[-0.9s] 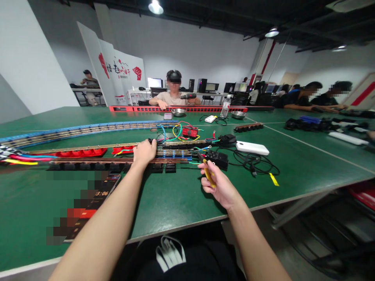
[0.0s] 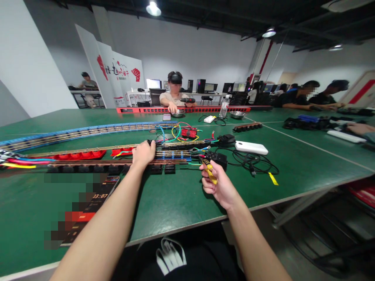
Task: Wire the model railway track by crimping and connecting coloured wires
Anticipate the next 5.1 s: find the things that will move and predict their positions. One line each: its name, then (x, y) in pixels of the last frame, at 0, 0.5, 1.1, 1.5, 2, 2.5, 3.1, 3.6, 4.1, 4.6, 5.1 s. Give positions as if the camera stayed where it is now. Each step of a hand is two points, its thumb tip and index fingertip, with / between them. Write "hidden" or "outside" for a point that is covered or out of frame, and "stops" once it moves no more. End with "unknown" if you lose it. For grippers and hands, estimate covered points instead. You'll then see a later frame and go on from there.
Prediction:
yellow-handled pliers: (209, 170) (210, 171) (209, 171) (206, 171) (200, 172) (202, 175) (200, 174) (205, 171) (200, 169) stops
black socket block with short wires: (218, 160) (218, 160) (218, 160) (218, 160) (218, 160) (218, 160) (218, 160) (218, 160) (216, 150) (214, 146) (217, 154)
right hand: (210, 160)/(202, 169) (212, 159)/(202, 167) (210, 161)/(202, 169) (207, 164)/(202, 168) (207, 163)/(202, 165) (197, 170)/(194, 166) (197, 175)/(199, 175) (199, 171)/(203, 176) (193, 183)/(196, 181) (198, 183)/(196, 179) (197, 178)/(194, 167)

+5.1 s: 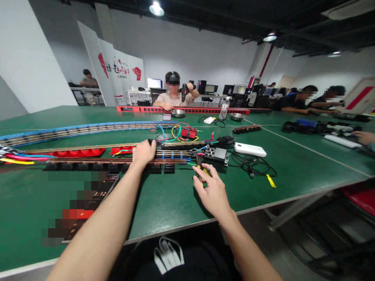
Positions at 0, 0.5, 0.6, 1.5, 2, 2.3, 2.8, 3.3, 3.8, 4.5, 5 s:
yellow-handled pliers: (202, 169) (204, 170) (205, 169) (208, 164) (206, 165) (205, 167) (207, 164) (206, 165) (200, 165) (202, 165) (206, 166)
right hand: (197, 178)/(193, 168) (198, 173)/(198, 167) (204, 168)/(203, 165) (209, 167)/(205, 161) (205, 167)/(202, 159) (207, 165)/(206, 159) (215, 162)/(210, 155) (206, 169)/(202, 159) (198, 180)/(191, 176) (202, 171)/(202, 158) (214, 162)/(207, 159)

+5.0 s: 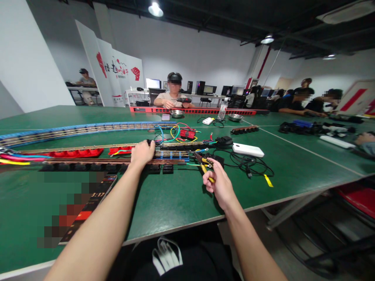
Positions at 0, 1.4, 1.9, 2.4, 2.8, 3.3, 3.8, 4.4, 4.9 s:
yellow-handled pliers: (204, 166) (228, 141) (227, 142) (222, 144) (224, 143) (224, 143) (224, 144) (218, 146) (215, 153)
black connector block: (224, 143) (224, 143) (224, 143) (224, 143) (224, 143) (224, 143) (224, 143) (224, 133) (220, 127)
right hand: (212, 162)/(206, 159) (233, 131)/(228, 135) (234, 132)/(229, 137) (226, 136)/(220, 137) (231, 134)/(226, 137) (233, 131)/(225, 136) (229, 136)/(224, 135) (216, 147)/(211, 147) (213, 156)/(208, 154)

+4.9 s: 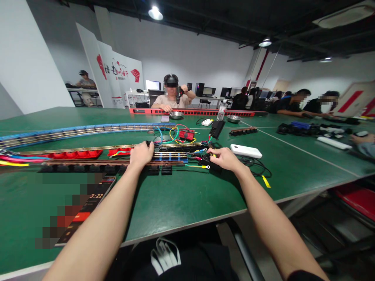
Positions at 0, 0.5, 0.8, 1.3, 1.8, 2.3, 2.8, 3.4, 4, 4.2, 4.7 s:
yellow-handled pliers: (213, 155) (216, 145) (221, 145) (223, 148) (220, 146) (220, 144) (217, 138) (214, 146) (210, 150) (212, 147) (218, 145)
black connector block: (217, 129) (219, 132) (222, 137) (218, 142) stops
right hand: (211, 157)/(206, 156) (217, 141)/(212, 142) (229, 136)/(222, 139) (234, 144)/(230, 145) (219, 137)/(219, 143) (220, 136)/(218, 139) (217, 131)/(215, 136) (211, 145)/(207, 144) (208, 150)/(206, 150) (208, 147)/(206, 145) (219, 139)/(216, 139)

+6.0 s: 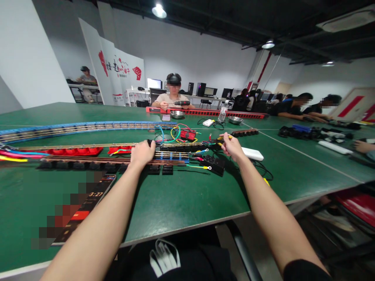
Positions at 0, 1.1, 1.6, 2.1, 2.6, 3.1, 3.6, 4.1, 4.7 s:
yellow-handled pliers: (223, 141) (216, 141) (214, 145) (213, 145) (211, 147) (211, 147) (212, 145) (215, 144) (217, 142)
right hand: (224, 131)/(219, 136) (214, 139)/(211, 142) (212, 143)/(209, 145) (212, 142)/(210, 145) (210, 147)/(207, 149) (210, 147)/(207, 149) (210, 144)/(207, 145) (210, 141)/(209, 141) (216, 138)/(211, 142)

